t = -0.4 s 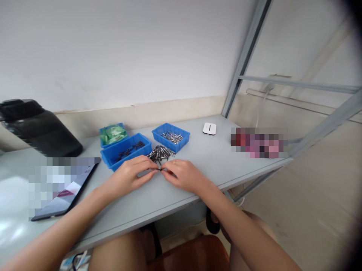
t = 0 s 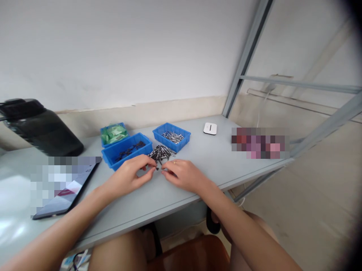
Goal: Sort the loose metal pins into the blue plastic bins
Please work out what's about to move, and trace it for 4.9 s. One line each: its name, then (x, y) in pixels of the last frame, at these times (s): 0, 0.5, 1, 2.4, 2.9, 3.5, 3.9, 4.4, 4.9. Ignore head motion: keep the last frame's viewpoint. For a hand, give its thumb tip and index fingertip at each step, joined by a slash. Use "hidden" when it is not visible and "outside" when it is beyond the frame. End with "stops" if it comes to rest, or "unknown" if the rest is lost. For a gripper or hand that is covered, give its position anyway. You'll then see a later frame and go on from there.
left hand: (154, 170)/(156, 168) (154, 170)/(156, 168) (156, 172)/(162, 170) (159, 173)/(162, 173) (158, 172)/(159, 173) (157, 170)/(159, 169) stops

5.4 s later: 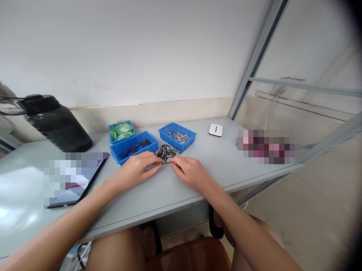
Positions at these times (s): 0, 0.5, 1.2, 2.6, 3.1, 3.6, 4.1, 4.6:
thin dark metal pin: (165, 164) (158, 158) hidden hidden hidden hidden hidden hidden
thin silver metal pin: hidden hidden hidden hidden hidden (157, 167) (164, 167) (165, 165)
left hand: (160, 167)/(163, 165) (157, 159)/(157, 157) (135, 145)/(133, 144) (156, 166)/(160, 164) (155, 166)/(159, 165) (154, 168)/(158, 168) (160, 170)/(164, 170) (160, 169)/(162, 169)

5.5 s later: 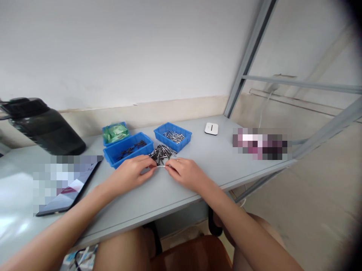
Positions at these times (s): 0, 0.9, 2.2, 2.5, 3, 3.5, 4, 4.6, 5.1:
right hand: (167, 168)/(166, 168) (166, 169)/(165, 169) (166, 174)/(161, 170) (165, 177)/(157, 171) (167, 171)/(159, 162) (166, 174)/(158, 168) (168, 171)/(157, 164) (168, 172)/(160, 168) (168, 171)/(158, 163)

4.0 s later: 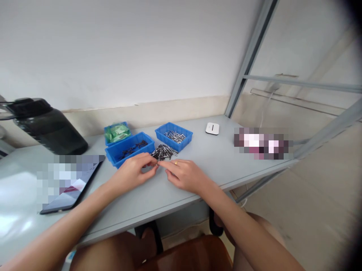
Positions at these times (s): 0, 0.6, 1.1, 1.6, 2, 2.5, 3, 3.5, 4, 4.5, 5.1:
thin silver metal pin: (157, 163) (157, 163) (157, 162) (155, 162) (158, 162) (160, 175) (157, 170) (161, 162) (162, 167) (161, 168) (164, 168)
left hand: (156, 167)/(156, 168) (157, 165)/(159, 164) (156, 164)/(157, 164) (156, 164)/(156, 164) (157, 165)/(156, 165) (157, 177)/(157, 179) (159, 172)/(158, 176) (160, 164)/(161, 164) (160, 168)/(163, 169) (158, 168)/(160, 167) (161, 167)/(161, 169)
right hand: (169, 171)/(159, 164) (169, 172)/(161, 168) (169, 171)/(160, 163) (169, 172)/(161, 169) (169, 171)/(160, 166) (167, 171)/(161, 167) (163, 175)/(165, 179) (169, 168)/(166, 169) (168, 166)/(162, 159) (166, 172)/(164, 174) (166, 173)/(164, 175)

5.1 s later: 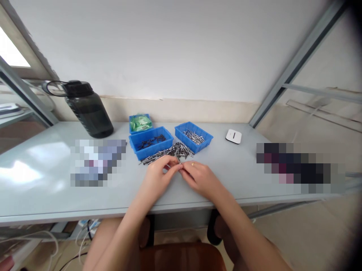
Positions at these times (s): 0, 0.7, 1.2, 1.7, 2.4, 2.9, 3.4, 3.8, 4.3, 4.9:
thin dark metal pin: hidden hidden hidden hidden (172, 166) (180, 167) (180, 166) (180, 168) stops
left hand: (179, 164)/(179, 166) (174, 162)/(177, 162) (169, 161)/(171, 157) (171, 168)/(172, 166) (169, 167)/(171, 164) (177, 169)/(180, 169) (180, 168)/(182, 165) (179, 169)/(180, 170) (181, 169)/(183, 167) (181, 170)/(183, 169)
right hand: (182, 171)/(180, 172) (189, 161)/(184, 162) (191, 158)/(187, 157) (188, 166)/(183, 162) (186, 168)/(183, 163) (184, 169)/(180, 169) (186, 169)/(180, 169) (185, 169)/(181, 166) (186, 168)/(182, 168) (187, 171)/(183, 172)

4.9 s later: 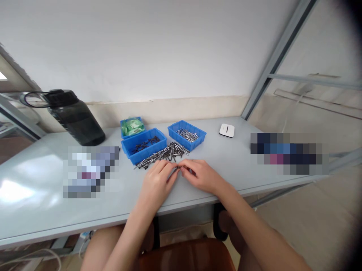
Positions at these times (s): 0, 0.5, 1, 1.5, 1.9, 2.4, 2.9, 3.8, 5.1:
thin dark metal pin: (178, 168) (178, 174) (179, 173) (178, 175) (177, 170) (176, 165) (176, 166) (176, 168) (177, 170)
left hand: (176, 170)/(178, 169) (175, 175)/(178, 176) (176, 177)/(178, 177) (173, 178)/(177, 179) (175, 172)/(176, 175) (173, 168)/(176, 162) (175, 170)/(176, 167) (176, 171)/(178, 172) (176, 172)/(179, 171)
right hand: (182, 170)/(178, 171) (177, 179)/(182, 175) (178, 175)/(182, 173) (177, 180)/(182, 177) (183, 170)/(181, 171) (182, 168)/(180, 168) (181, 168)/(178, 168) (182, 167)/(180, 168) (181, 172)/(179, 173)

